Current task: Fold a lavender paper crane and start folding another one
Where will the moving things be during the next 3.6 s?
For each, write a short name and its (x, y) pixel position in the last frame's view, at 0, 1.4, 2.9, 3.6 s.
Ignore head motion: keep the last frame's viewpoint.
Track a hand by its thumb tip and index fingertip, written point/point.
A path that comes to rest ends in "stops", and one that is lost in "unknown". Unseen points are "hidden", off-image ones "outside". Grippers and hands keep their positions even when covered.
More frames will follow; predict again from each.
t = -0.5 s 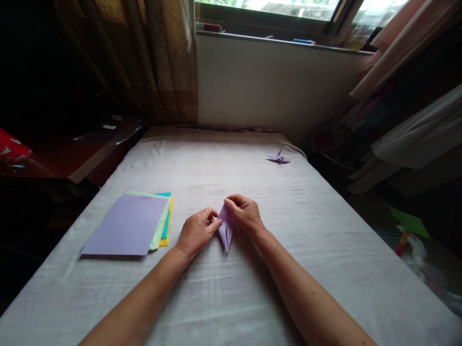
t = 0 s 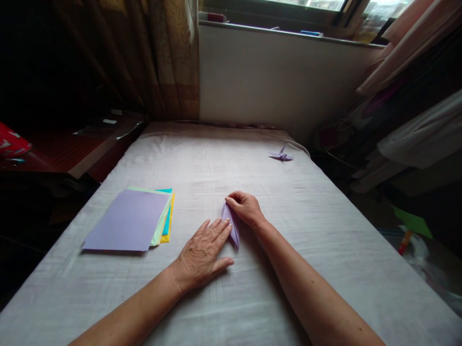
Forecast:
partly folded lavender paper: (230, 223) (229, 212) (227, 216) (228, 217)
left hand: (231, 260)/(232, 228) (234, 258)/(233, 231) (225, 259)/(227, 247) (215, 246)/(225, 228)
right hand: (226, 199)/(225, 201) (236, 208)/(227, 198) (233, 212)/(230, 197) (234, 211)/(230, 197)

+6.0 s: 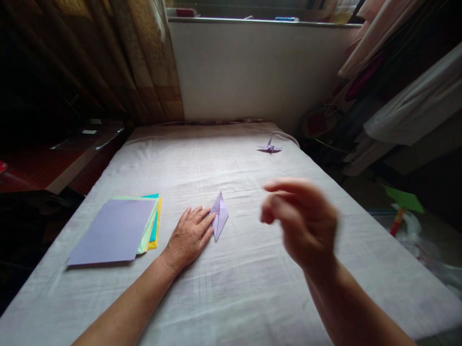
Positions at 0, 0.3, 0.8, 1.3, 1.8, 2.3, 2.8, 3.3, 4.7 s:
partly folded lavender paper: (219, 215) (219, 218) (212, 219) (210, 221) (212, 219) (224, 219) (214, 221) (218, 224) (211, 226)
left hand: (211, 228)/(215, 216) (209, 227)/(214, 217) (208, 228)/(211, 223) (209, 239)/(208, 215) (206, 232)/(201, 209) (223, 239)/(222, 216) (205, 238)/(204, 218) (214, 251)/(213, 226) (196, 262)/(196, 232)

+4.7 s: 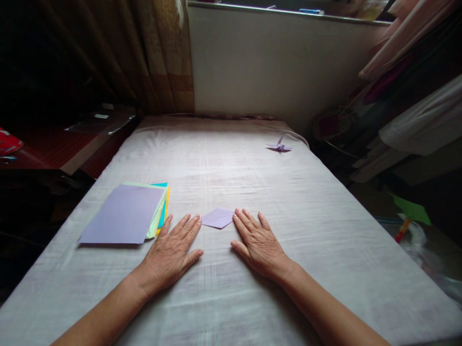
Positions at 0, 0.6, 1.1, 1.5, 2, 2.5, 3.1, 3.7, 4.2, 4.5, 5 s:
partly folded lavender paper: (217, 218) (229, 219) (224, 218) (219, 219) (210, 220) (219, 218) (222, 217) (220, 217) stops
left hand: (201, 251)/(203, 223) (231, 232)/(229, 212) (222, 233)/(222, 212) (206, 239)/(209, 217) (206, 238)/(208, 217) (203, 238)/(205, 216) (213, 227)/(218, 221) (215, 224)/(215, 226) (212, 225)/(211, 227) stops

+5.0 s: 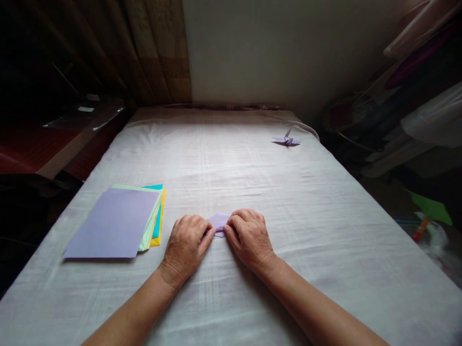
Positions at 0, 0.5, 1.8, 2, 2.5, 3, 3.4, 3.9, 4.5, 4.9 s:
left hand: (213, 230)/(210, 234) (213, 228)/(210, 233) (212, 229)/(209, 232) (211, 230)/(210, 232) (215, 227)/(211, 226) (211, 227)/(209, 226) (209, 227)/(205, 230) (221, 238)/(219, 238) (217, 233)/(215, 221) (223, 234)/(217, 218)
right hand: (226, 226)/(228, 229) (225, 223)/(228, 228) (225, 226)/(229, 227) (230, 226)/(231, 227) (231, 226)/(231, 227) (231, 227)/(231, 227) (232, 226)/(228, 217) (231, 225)/(229, 218) (228, 229)/(229, 230) (236, 223)/(231, 218)

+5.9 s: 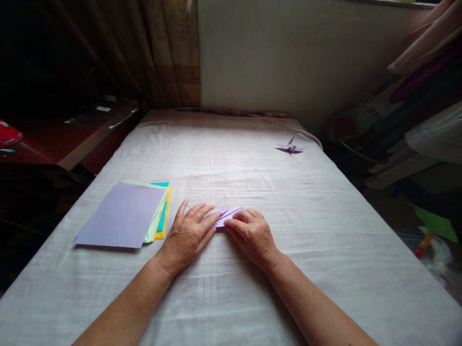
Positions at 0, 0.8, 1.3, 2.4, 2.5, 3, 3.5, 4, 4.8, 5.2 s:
left hand: (214, 227)/(220, 215) (218, 228)/(221, 224) (219, 224)/(220, 223) (217, 224)/(217, 223) (218, 224)/(217, 223) (216, 223)/(216, 221) (212, 223)/(216, 220) (213, 224)/(218, 216) (215, 226)/(223, 224) (220, 236)/(223, 225)
right hand: (227, 224)/(225, 226) (228, 226)/(226, 229) (227, 224)/(227, 226) (227, 222)/(228, 225) (227, 223)/(228, 225) (229, 222)/(230, 224) (233, 221)/(232, 221) (236, 223)/(234, 226) (243, 220)/(243, 221) (244, 225)/(235, 219)

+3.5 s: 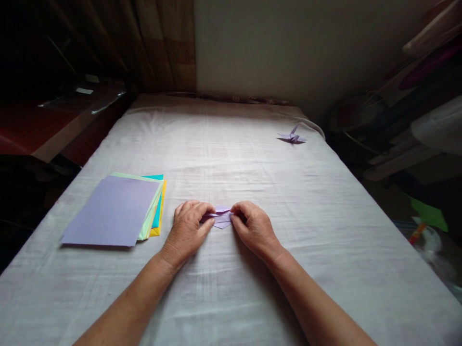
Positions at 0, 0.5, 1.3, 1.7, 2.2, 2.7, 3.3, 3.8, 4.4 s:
left hand: (211, 218)/(214, 215) (211, 219)/(217, 211) (214, 222)/(222, 219) (219, 231)/(222, 221) (213, 222)/(219, 220) (212, 216)/(215, 207) (220, 226)/(225, 223) (217, 228)/(217, 228) (220, 229)/(219, 225)
right hand: (232, 216)/(231, 216) (235, 218)/(233, 222) (243, 215)/(243, 215) (244, 220)/(234, 214) (240, 217)/(235, 218) (238, 214)/(237, 216) (234, 219)/(229, 219) (231, 229)/(226, 224) (227, 228)/(224, 225)

